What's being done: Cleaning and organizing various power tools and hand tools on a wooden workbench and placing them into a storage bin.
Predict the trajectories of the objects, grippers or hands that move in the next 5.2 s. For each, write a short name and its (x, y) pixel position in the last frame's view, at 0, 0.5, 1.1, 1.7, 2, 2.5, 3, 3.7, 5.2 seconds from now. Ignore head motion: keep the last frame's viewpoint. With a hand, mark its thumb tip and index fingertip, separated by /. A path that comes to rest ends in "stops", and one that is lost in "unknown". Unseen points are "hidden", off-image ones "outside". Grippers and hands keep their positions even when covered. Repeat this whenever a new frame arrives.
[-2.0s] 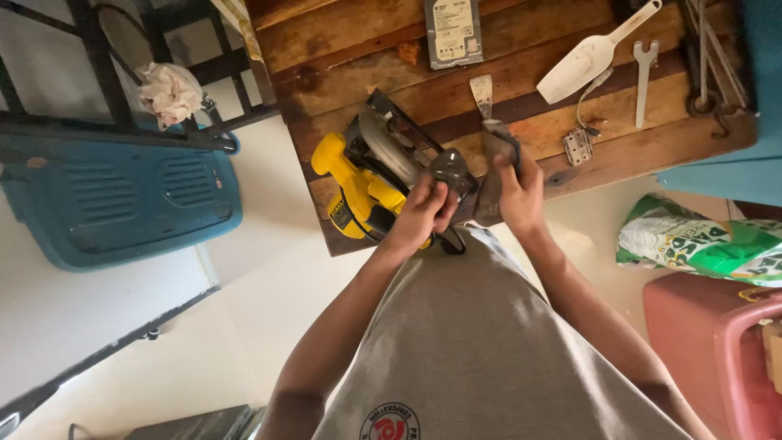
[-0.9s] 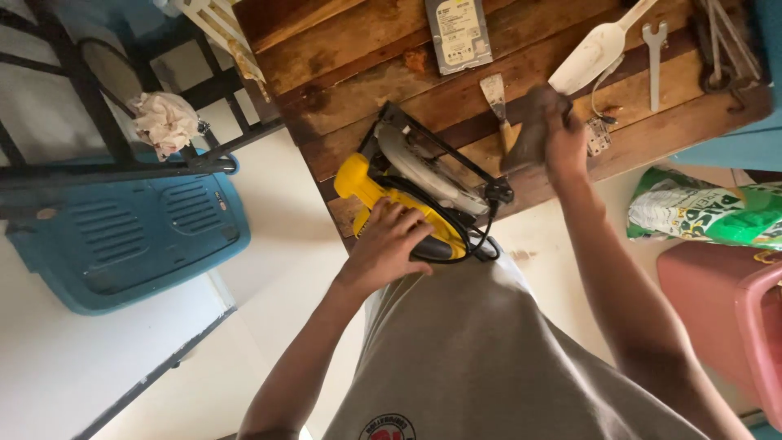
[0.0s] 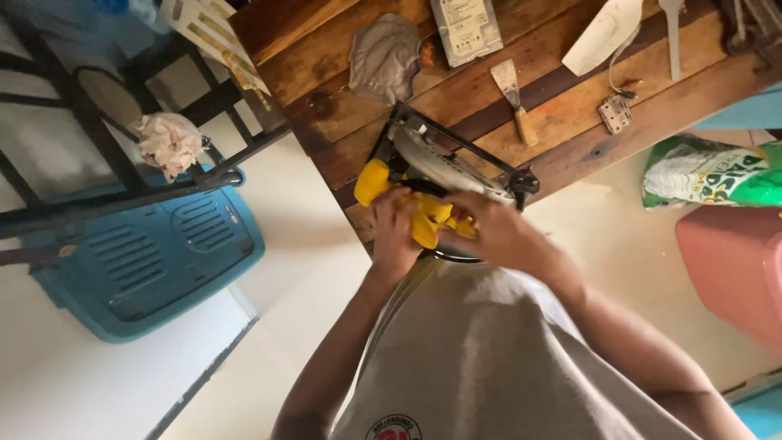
yellow circular saw: (430, 186) (426, 191) (475, 199) (710, 140) outside outside outside outside outside
left hand: (430, 229)/(424, 202) (423, 213)/(416, 200) (475, 235)/(500, 200) (648, 121)/(629, 123) (752, 92)/(738, 88) outside outside outside outside
right hand: (441, 238)/(444, 201) (427, 254)/(434, 232) (492, 258)/(487, 231) (735, 215)/(735, 209) outside outside outside outside outside

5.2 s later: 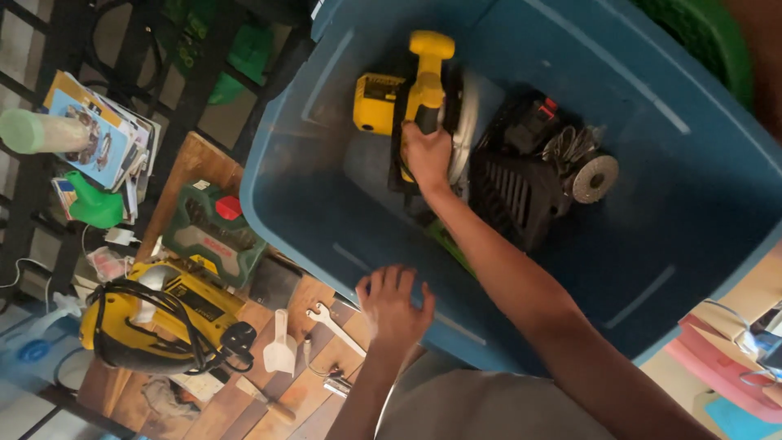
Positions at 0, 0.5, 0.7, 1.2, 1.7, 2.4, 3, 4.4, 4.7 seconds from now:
yellow circular saw: (422, 108) (441, 102) (433, 100) (427, 101) (433, 103) (428, 115) (405, 139) (416, 124) (412, 125)
right hand: (404, 123)/(411, 138) (422, 109)/(422, 127) (409, 109)/(414, 127) (392, 110)/(392, 125) (396, 117)/(400, 125) (407, 137)/(411, 147) (383, 162)/(384, 166) (419, 168)/(420, 160) (418, 166)/(426, 162)

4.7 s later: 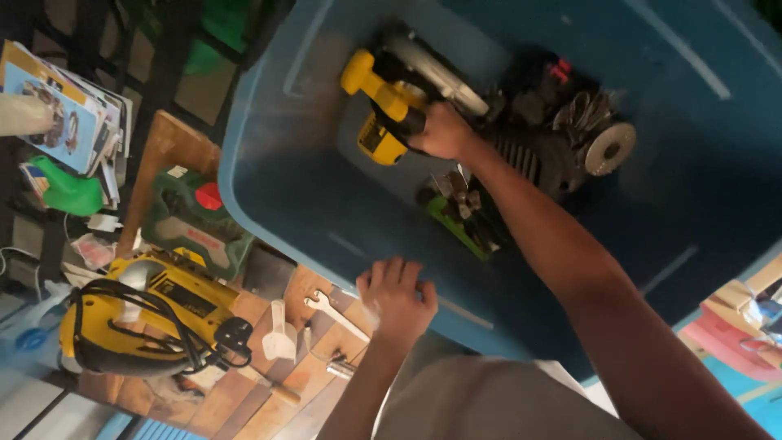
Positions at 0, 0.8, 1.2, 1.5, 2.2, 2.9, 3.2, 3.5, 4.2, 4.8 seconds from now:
black and red 299V battery pack: (542, 86) (542, 86) (544, 54) (537, 60) (555, 82) (485, 201) (462, 166) (447, 176) (447, 169) (454, 157)
black and red 299V battery pack: hidden hidden hidden hidden hidden (535, 90) (535, 90) (529, 78) (529, 78) (548, 53)
left hand: (417, 281)/(418, 267) (413, 137)/(434, 84) (401, 153)/(399, 133) (403, 170)/(404, 153) (399, 154)/(396, 157) (490, 173)/(457, 167) (459, 187)/(452, 140) (436, 212)/(427, 147) (439, 206)/(423, 147) (453, 183)/(447, 123)
right hand: (415, 142)/(424, 138) (415, 174)/(409, 152) (516, 64)/(524, 52) (502, 88)/(558, 30) (539, 136)/(568, 40) (477, 239)/(501, 161) (484, 185)/(504, 102) (511, 101)/(553, 66) (505, 94)/(569, 71) (517, 83)/(598, 46)

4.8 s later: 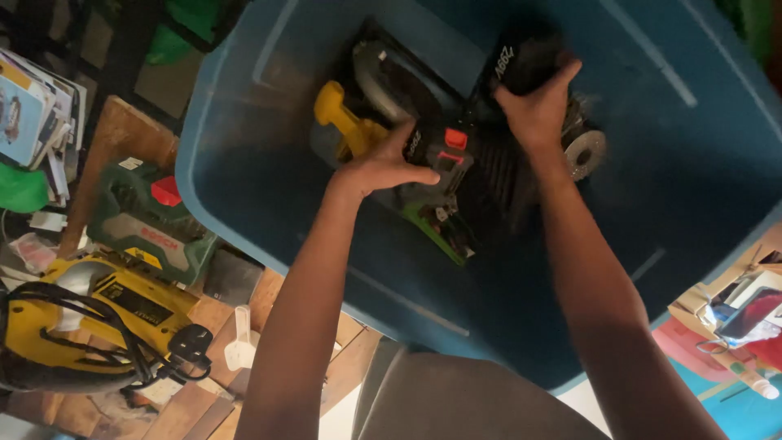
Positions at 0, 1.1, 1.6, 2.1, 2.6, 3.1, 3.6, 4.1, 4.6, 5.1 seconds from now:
yellow circular saw: (385, 100) (400, 107) (414, 89) (417, 89) (420, 82) (429, 73) (430, 86) stops
black and red 299V battery pack: (437, 156) (271, 180) (268, 183) (284, 183) (277, 170) (278, 143) (333, 142) (364, 141) (410, 162) (470, 166)
black and red 299V battery pack: (525, 61) (336, 140) (340, 140) (349, 141) (350, 132) (353, 109) (391, 128) (439, 204) (501, 197) (567, 108)
left hand: (434, 184)/(427, 124) (273, 186)/(281, 137) (276, 195)/(283, 139) (291, 198)/(297, 145) (291, 183)/(295, 131) (289, 161)/(292, 105) (332, 158)/(337, 108) (367, 143)/(364, 118) (417, 175)/(410, 145) (474, 175)/(460, 151)
right hand: (495, 89)/(573, 56) (364, 156)/(368, 141) (390, 141)/(399, 132) (396, 121)/(398, 101) (414, 115)/(417, 93) (396, 119)/(406, 82) (406, 136)/(387, 95) (441, 198)/(440, 197) (504, 195)/(520, 182) (575, 109)/(572, 105)

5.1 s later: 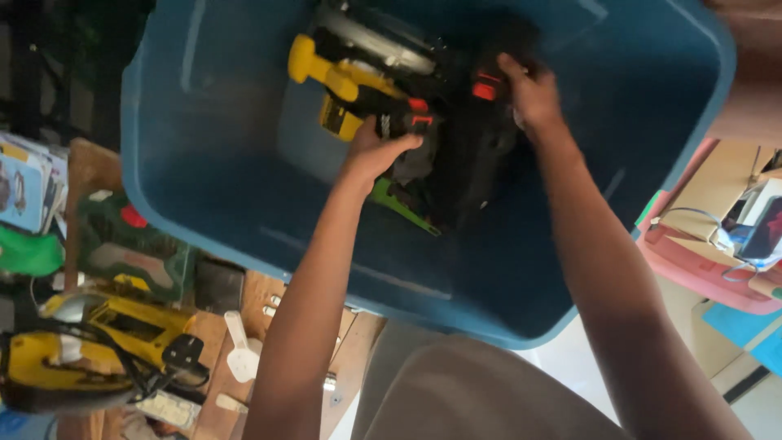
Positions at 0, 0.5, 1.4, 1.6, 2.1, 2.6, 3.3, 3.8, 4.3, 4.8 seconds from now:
yellow circular saw: (364, 71) (364, 71) (364, 71) (364, 71) (364, 71) (364, 71) (364, 71) (364, 71) (364, 71) (363, 93)
black and red 299V battery pack: (407, 132) (396, 128) (401, 125) (403, 122) (406, 123) (401, 125) (404, 123) (404, 118) (432, 117) (492, 79)
black and red 299V battery pack: (501, 59) (469, 40) (474, 42) (480, 39) (469, 40) (469, 64) (466, 58) (470, 53) (461, 64) hidden
left hand: (418, 142)/(403, 123) (409, 134)/(395, 117) (414, 130)/(398, 116) (414, 128)/(397, 112) (420, 128)/(401, 108) (414, 132)/(391, 108) (417, 131)/(401, 108) (417, 126)/(399, 104) (439, 125)/(425, 108) (400, 145)/(388, 124)
right hand: (504, 55)/(506, 54) (443, 54)/(492, 38) (450, 46)/(508, 24) (455, 47)/(509, 28) (449, 46)/(499, 29) (465, 96)/(501, 44) (459, 101)/(457, 49) (466, 90)/(467, 58) (438, 143)/(446, 90) (470, 101)/(504, 89)

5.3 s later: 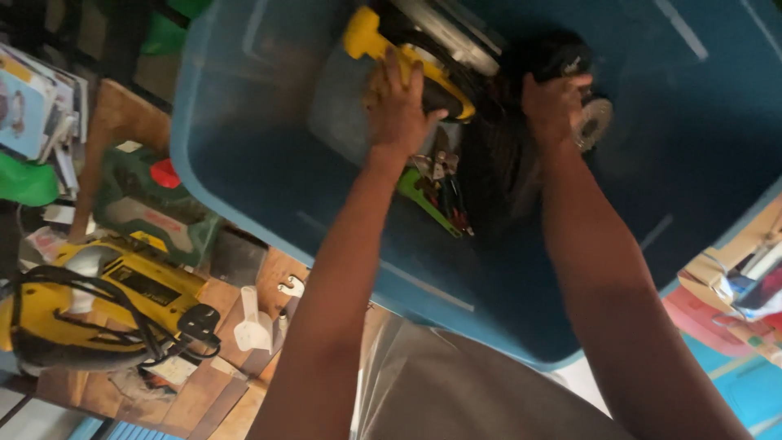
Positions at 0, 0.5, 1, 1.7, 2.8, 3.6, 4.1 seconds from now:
yellow circular saw: (425, 64) (419, 50) (399, 31) (367, 60) (367, 60) (367, 60) hidden
black and red 299V battery pack: (556, 64) (550, 65) (534, 37) (534, 37) (534, 37) (534, 37) hidden
yellow and black jigsaw: (104, 308) (104, 308) (104, 308) (104, 308) (104, 308) (104, 399) (209, 433)
left hand: (443, 111)/(420, 58) (440, 94)/(418, 46) (380, 111)/(355, 70) (310, 363)/(317, 346) outside outside outside
right hand: (531, 85)/(564, 64) (519, 94)/(593, 74) (518, 139)/(572, 93) (374, 270)/(361, 238) (87, 365)/(59, 352) outside outside

